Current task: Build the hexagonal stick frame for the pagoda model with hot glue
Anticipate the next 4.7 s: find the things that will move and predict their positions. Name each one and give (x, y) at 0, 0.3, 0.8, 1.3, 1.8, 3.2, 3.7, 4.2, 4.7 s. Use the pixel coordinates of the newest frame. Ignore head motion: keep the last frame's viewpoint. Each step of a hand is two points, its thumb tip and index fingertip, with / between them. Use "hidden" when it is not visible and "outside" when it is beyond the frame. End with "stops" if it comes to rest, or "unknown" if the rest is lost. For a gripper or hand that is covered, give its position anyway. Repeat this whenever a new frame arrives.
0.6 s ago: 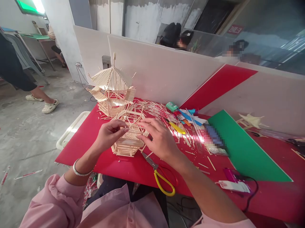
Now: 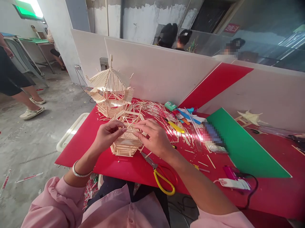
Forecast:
yellow and red handled scissors: (157, 169) (157, 169) (159, 171) (158, 174) (178, 199) (169, 183) (170, 184) (166, 182) (166, 184)
short wooden stick: (131, 130) (129, 127) (150, 163) (162, 164) hidden (162, 162) (164, 164) (161, 164) (161, 165)
long wooden stick: (149, 155) (149, 155) (149, 155) (149, 155) (163, 142) (158, 142) stops
left hand: (127, 128)/(126, 129) (121, 130)/(120, 123) (155, 162)/(153, 167) (166, 167)/(163, 170) (164, 149)/(165, 153) (162, 162)/(160, 169) (164, 164)/(159, 173) (162, 163)/(158, 172) (161, 163)/(157, 171)
right hand: (135, 132)/(132, 128) (139, 130)/(137, 129) (162, 178)/(158, 170) (167, 180)/(161, 167) (193, 212)/(183, 189) (169, 183)/(162, 173) (169, 185)/(162, 170) (168, 182)/(162, 172) (166, 184)/(161, 177)

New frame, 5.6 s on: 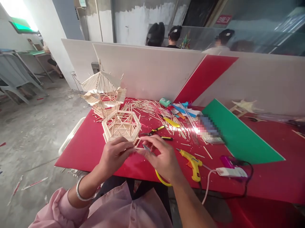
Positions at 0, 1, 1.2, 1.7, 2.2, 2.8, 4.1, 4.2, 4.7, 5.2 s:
yellow and red handled scissors: (160, 174) (160, 174) (160, 174) (160, 174) (160, 174) (160, 174) (160, 174) (160, 174) (157, 161) (163, 162)
short wooden stick: (138, 149) (124, 127) (125, 126) (123, 127) (123, 126) (121, 126) (119, 133) (124, 141) (148, 154) (150, 154)
left hand: (134, 148)/(135, 149) (119, 127)/(118, 122) (120, 127)/(119, 122) (119, 128)/(117, 125) (118, 126)/(116, 127) (118, 126)/(115, 128) (116, 135)/(117, 129) (122, 144)/(127, 142) (149, 155)/(151, 158) (153, 154)/(151, 156)
right hand: (140, 150)/(141, 141) (126, 127)/(125, 117) (126, 127)/(125, 117) (127, 127)/(125, 118) (128, 127)/(126, 119) (127, 127)/(123, 126) (129, 132)/(123, 131) (130, 140)/(123, 139) (167, 173)/(162, 160) (169, 170)/(169, 158)

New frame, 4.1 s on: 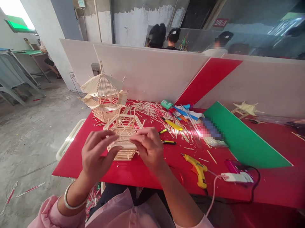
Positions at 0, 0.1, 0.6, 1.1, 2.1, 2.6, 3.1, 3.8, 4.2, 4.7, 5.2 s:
yellow and red handled scissors: (174, 172) (174, 172) (162, 168) (169, 168) (174, 184) (176, 186) (175, 186) (175, 185) (174, 185) stops
short wooden stick: (124, 141) (130, 150) (154, 162) (156, 162) (157, 164) (158, 165) (157, 167) (157, 168) (155, 166) stops
left hand: (120, 144)/(122, 137) (127, 154)/(133, 151) (155, 163)/(157, 166) (159, 162)/(157, 164) (162, 163)/(161, 171) (162, 164)/(161, 173) (161, 165)/(156, 176) (162, 167)/(157, 176) (162, 167)/(158, 170) (162, 167)/(158, 169) (161, 167)/(155, 167)
right hand: (134, 140)/(128, 139) (136, 149)/(129, 148) (172, 179)/(166, 165) (174, 176)/(173, 163) (163, 186)/(163, 169) (165, 185)/(165, 170) (166, 186)/(165, 173) (165, 186)/(164, 174) (163, 184)/(163, 172) stops

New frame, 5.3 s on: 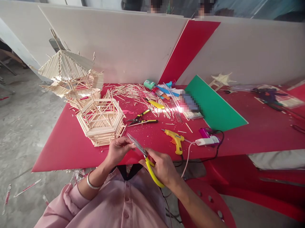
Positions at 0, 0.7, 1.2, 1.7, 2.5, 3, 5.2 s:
yellow and red handled scissors: (147, 158) (148, 158) (149, 158) (145, 145) (138, 145) stops
short wooden stick: (133, 144) (134, 145) (134, 144) (134, 143) (99, 139) (95, 119) (133, 138)
left hand: (137, 145)/(133, 146) (138, 145)/(135, 148) (137, 143)/(135, 150) (136, 141)/(135, 144) (97, 141)/(98, 139) (91, 121)/(88, 110) (137, 139)/(135, 141)
right hand: (141, 159)/(142, 151) (142, 159)/(143, 152) (142, 158)/(143, 152) (150, 148)/(150, 138) (109, 136)/(106, 137) (102, 118)/(101, 119) (141, 197)/(126, 192)

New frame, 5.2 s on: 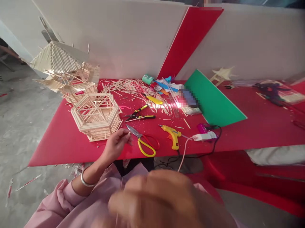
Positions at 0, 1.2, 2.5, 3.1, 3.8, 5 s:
yellow and red handled scissors: (142, 139) (144, 148) (143, 151) (142, 150) (141, 152) (124, 149)
yellow hot glue gun: (173, 134) (173, 134) (173, 134) (173, 134) (173, 134) (168, 130)
short wooden stick: (129, 133) (128, 134) (130, 138) (129, 137) (128, 139) (109, 135)
left hand: (133, 135)/(132, 136) (130, 134)/(129, 137) (132, 137)/(132, 144) (131, 135)/(131, 144) (131, 137)/(129, 147) (105, 135)/(110, 136)
right hand: (133, 191)/(118, 185) (137, 149)/(138, 135) (143, 151)/(138, 146) (139, 149)/(137, 143) (141, 153)/(136, 144) (159, 135)/(159, 132)

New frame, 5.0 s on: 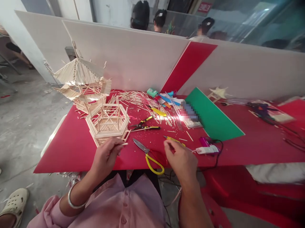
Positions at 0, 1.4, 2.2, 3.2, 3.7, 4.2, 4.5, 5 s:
yellow and red handled scissors: (149, 155) (149, 155) (149, 155) (149, 155) (149, 155) (149, 155) (149, 155) (153, 149)
yellow hot glue gun: (173, 141) (135, 125) (146, 130) (146, 129) (144, 127) (173, 133) (169, 140) (169, 142)
short wooden stick: (124, 144) (111, 115) (117, 120) (117, 120) (116, 118) (119, 154) (139, 156) (139, 149)
left hand: (120, 144)/(125, 145) (108, 112)/(108, 115) (110, 120)/(110, 123) (110, 120)/(112, 124) (111, 116)/(111, 119) (118, 155)/(120, 158) (141, 157)/(139, 161) (142, 149)/(139, 151)
right hand: (167, 146)/(166, 143) (127, 132)/(136, 134) (139, 135)/(148, 141) (138, 135)/(147, 141) (136, 133)/(145, 138) (164, 138)/(171, 143) (167, 143)/(174, 144) (158, 161)/(154, 147)

